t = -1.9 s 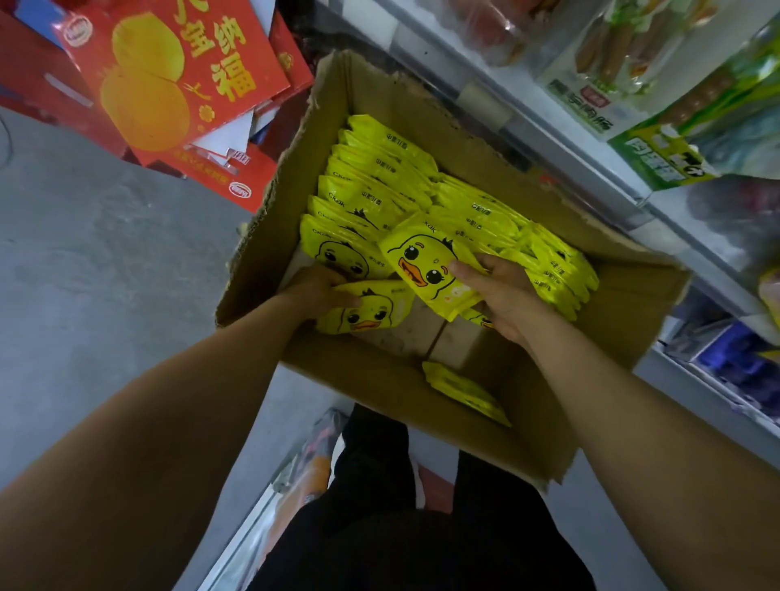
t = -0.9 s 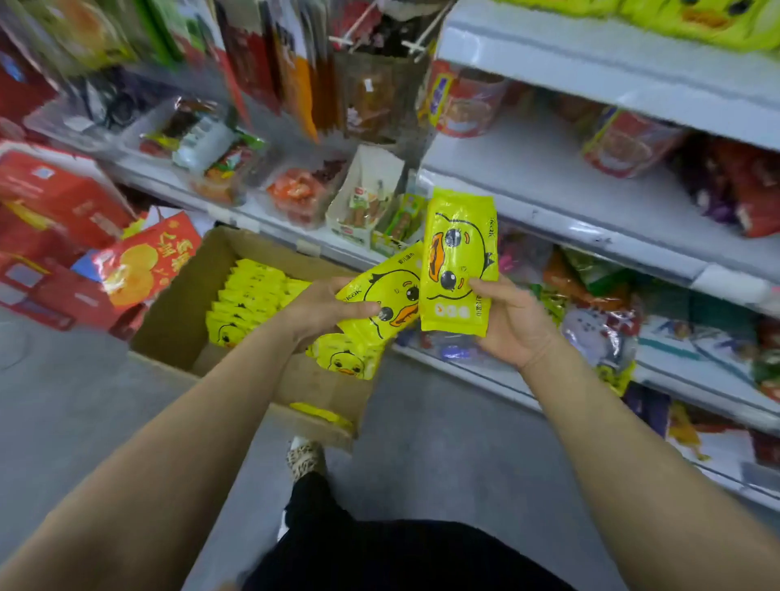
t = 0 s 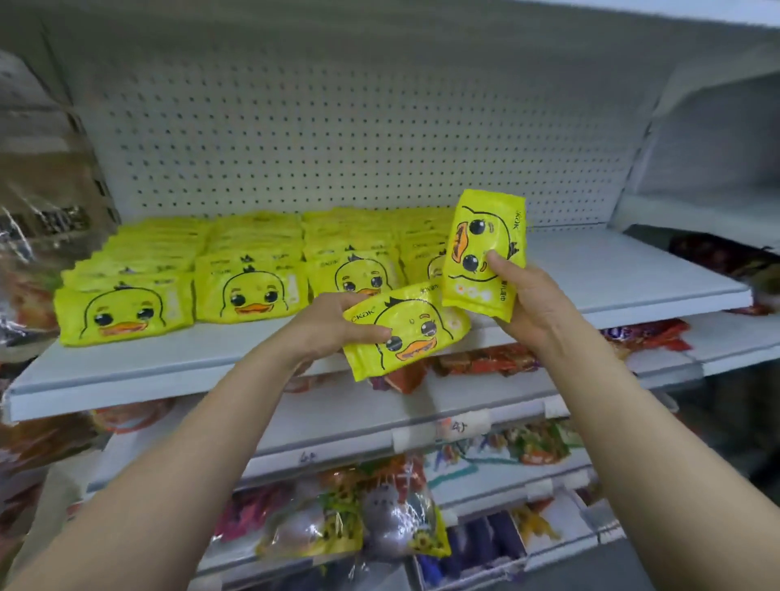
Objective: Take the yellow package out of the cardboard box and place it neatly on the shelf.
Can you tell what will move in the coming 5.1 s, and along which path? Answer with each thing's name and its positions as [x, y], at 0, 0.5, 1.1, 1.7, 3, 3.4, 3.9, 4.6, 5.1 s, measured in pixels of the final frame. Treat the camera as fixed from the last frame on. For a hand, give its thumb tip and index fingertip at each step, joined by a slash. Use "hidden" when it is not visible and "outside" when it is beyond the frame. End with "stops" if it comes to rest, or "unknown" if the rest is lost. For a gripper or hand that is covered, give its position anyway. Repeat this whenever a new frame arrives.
yellow duck package: [484, 253] [532, 231] [509, 243] [514, 212] hidden hidden hidden hidden hidden
yellow duck package: [406, 329] [465, 287] [510, 265] [535, 242] [516, 248] stops
left hand: [397, 337]/[388, 312] [455, 286]/[434, 256] [503, 267]/[472, 242] [527, 240]/[496, 226] [499, 245]/[463, 233] [494, 239]/[466, 220] [375, 258]/[347, 217] outside outside
right hand: [484, 257]/[473, 250] [531, 238]/[532, 226] [511, 245]/[502, 230] [522, 222]/[512, 213] [508, 250]/[502, 225] [508, 238]/[501, 213] [434, 216]/[420, 185] outside outside

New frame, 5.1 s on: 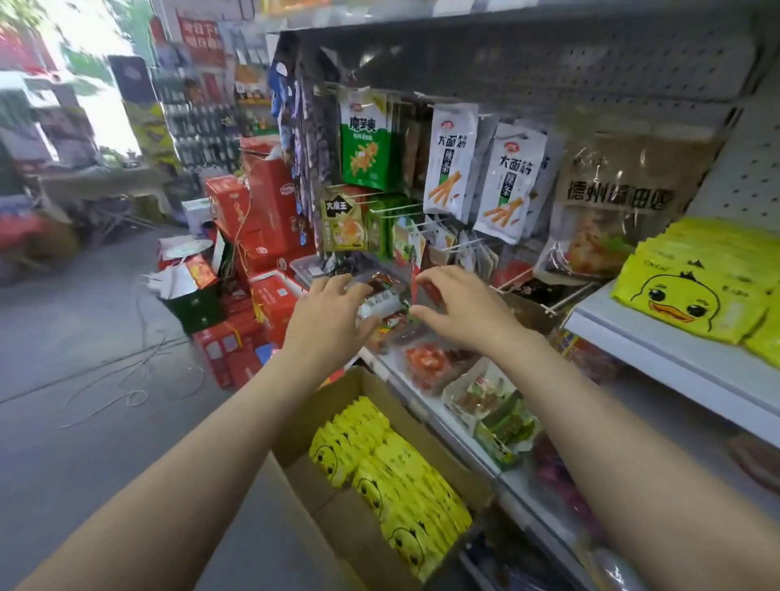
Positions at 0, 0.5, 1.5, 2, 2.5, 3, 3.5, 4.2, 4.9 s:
yellow duck package: [370, 490] [370, 490] [370, 475] [372, 476] [381, 469] [498, 553] outside hidden hidden
yellow duck package: [329, 457] [329, 457] [332, 458] [323, 476] [338, 450] [420, 506] outside outside outside
left hand: [377, 318]/[366, 288] [362, 350]/[359, 336] [326, 460]/[332, 445] [321, 468]/[320, 465] [338, 442]/[330, 440] [421, 499]/[418, 477] outside unknown
right hand: [410, 305]/[416, 276] [392, 345]/[402, 331] [366, 485]/[383, 480] [379, 472]/[381, 477] [386, 444]/[397, 473] [496, 553]/[507, 547] outside unknown

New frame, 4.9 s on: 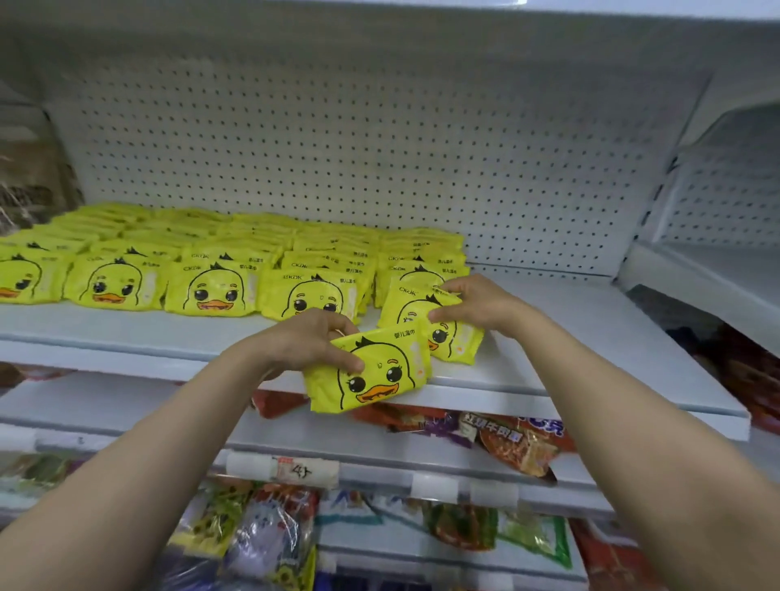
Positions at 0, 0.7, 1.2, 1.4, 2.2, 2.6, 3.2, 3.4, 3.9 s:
yellow duck package: [435, 323] [416, 293] [413, 276] [413, 276] hidden hidden hidden hidden hidden
yellow duck package: [369, 369] [376, 335] [411, 315] [415, 308] [408, 306] stops
left hand: [364, 371]/[360, 348] [369, 334]/[365, 311] [373, 301]/[364, 275] [363, 314]/[353, 271] [353, 307]/[339, 263] [243, 283]/[218, 248] outside outside outside
right hand: [422, 318]/[434, 297] [404, 269]/[413, 257] [417, 319]/[424, 290] [422, 311]/[427, 280] [407, 293]/[407, 261] [305, 266]/[311, 234] outside outside outside

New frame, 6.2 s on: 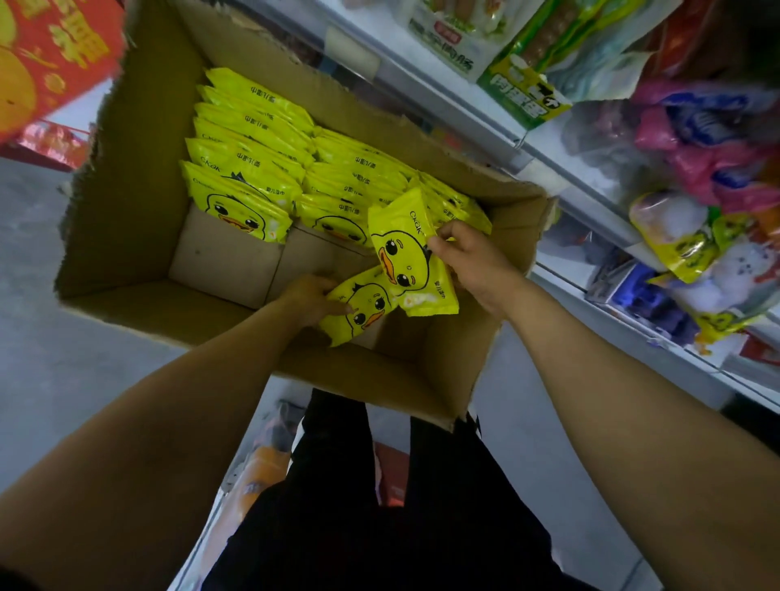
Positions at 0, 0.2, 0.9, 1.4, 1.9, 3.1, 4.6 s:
yellow duck package: [412, 253] [430, 251] outside outside hidden outside hidden
yellow duck package: [361, 306] [352, 291] [755, 362] outside outside hidden hidden
left hand: [352, 312]/[346, 304] [343, 296]/[342, 292] outside/[773, 388] outside unknown
right hand: [427, 240]/[432, 246] [454, 232]/[449, 238] outside outside unknown

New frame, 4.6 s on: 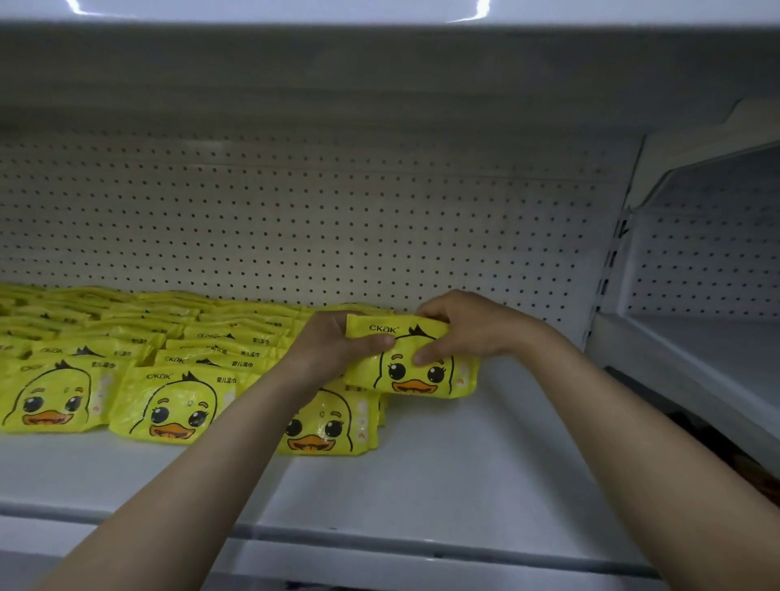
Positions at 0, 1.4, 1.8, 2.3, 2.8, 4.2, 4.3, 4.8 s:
yellow duck package: [412, 357] [436, 344] stops
left hand: [394, 340]/[391, 330] [397, 375]/[379, 347] [340, 359]/[326, 334] outside outside outside outside outside
right hand: [412, 364]/[414, 344] [441, 345]/[440, 313] [383, 326]/[389, 292] outside outside outside outside outside

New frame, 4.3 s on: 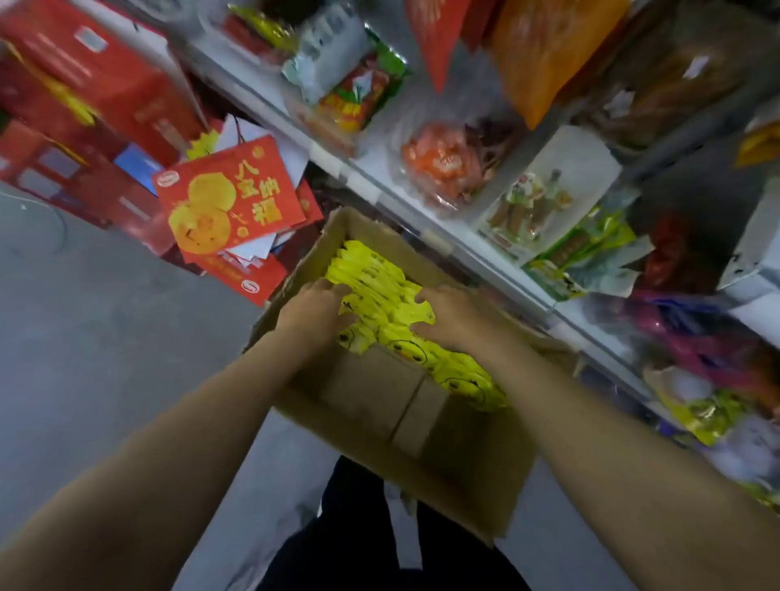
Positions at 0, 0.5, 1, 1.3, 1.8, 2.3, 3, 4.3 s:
yellow duck package: [408, 347] [403, 340] [417, 340] [468, 347] outside hidden hidden outside
yellow duck package: [353, 336] [348, 327] [347, 349] [391, 357] outside outside hidden hidden
left hand: [356, 317]/[348, 289] [336, 340]/[343, 310] [345, 348]/[338, 345] [384, 351]/[373, 351] [757, 550]/[744, 524] outside unknown
right hand: [410, 328]/[417, 300] [410, 357]/[422, 331] [423, 341]/[431, 341] [484, 341]/[484, 344] outside unknown

